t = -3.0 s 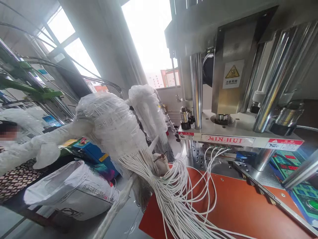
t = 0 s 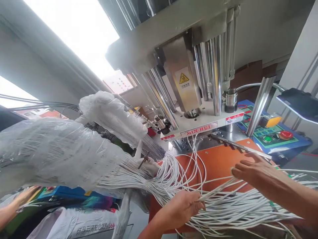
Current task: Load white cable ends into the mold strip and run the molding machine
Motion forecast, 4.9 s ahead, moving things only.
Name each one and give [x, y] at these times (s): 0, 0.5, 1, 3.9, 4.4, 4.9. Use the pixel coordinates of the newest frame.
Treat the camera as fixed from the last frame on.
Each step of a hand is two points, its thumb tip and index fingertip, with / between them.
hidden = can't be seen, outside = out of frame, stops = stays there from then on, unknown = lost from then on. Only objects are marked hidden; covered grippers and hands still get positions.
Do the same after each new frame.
long metal mold strip: [241, 147] [241, 147] [241, 147] [241, 147] [231, 144] [230, 151]
small bunch of white cables: [216, 191] [218, 194] [223, 185] [220, 171] [207, 163] [213, 166]
left hand: [203, 206]/[203, 212] [232, 195]/[232, 199] [235, 189]/[230, 187] [233, 168]/[239, 177] [220, 160]/[219, 164] [224, 165]/[223, 166]
right hand: [242, 172]/[243, 181] [228, 182]/[216, 178] [254, 176]/[243, 159] unknown

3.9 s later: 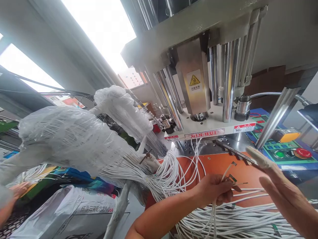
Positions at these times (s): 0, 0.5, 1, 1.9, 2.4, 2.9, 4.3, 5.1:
long metal mold strip: [241, 155] [237, 155] [234, 160] [230, 163] [233, 165] stops
small bunch of white cables: [221, 183] [208, 172] [215, 176] [224, 179] [220, 173] [220, 173] [220, 171] [219, 169]
left hand: [236, 183]/[241, 193] [222, 171]/[221, 175] [227, 177]/[226, 177] [235, 181]/[235, 181] [232, 173]/[232, 176] [229, 172]/[229, 171] [229, 168]/[229, 166] [219, 158]/[219, 162]

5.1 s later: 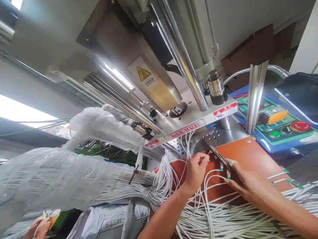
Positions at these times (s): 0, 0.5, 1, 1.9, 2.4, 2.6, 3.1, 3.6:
left hand: [208, 157]/[209, 161] [208, 155]/[212, 153] [215, 165]/[219, 165] [208, 169]/[207, 163] [195, 155]/[192, 155] [205, 159]/[205, 157] [210, 159]/[215, 159] [211, 157]/[214, 156]

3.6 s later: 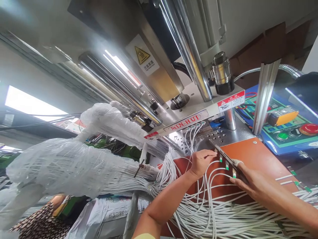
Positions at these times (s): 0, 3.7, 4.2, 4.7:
long metal mold strip: [229, 161] [234, 175] [234, 175] [228, 167]
long metal mold strip: hidden [239, 139] [237, 145] [234, 152]
right hand: [233, 176]/[234, 173] [258, 150]/[265, 152] unknown

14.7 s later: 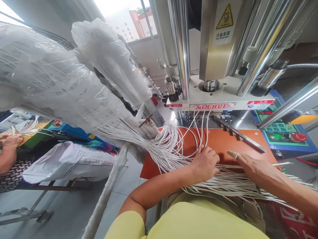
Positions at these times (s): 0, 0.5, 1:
small bunch of white cables: hidden [228, 175] [220, 177]
left hand: [221, 172]/[217, 163] [223, 178]/[220, 187] [241, 176]/[236, 171]
right hand: [246, 167]/[230, 154] [243, 173]/[245, 176] [225, 165]/[228, 166]

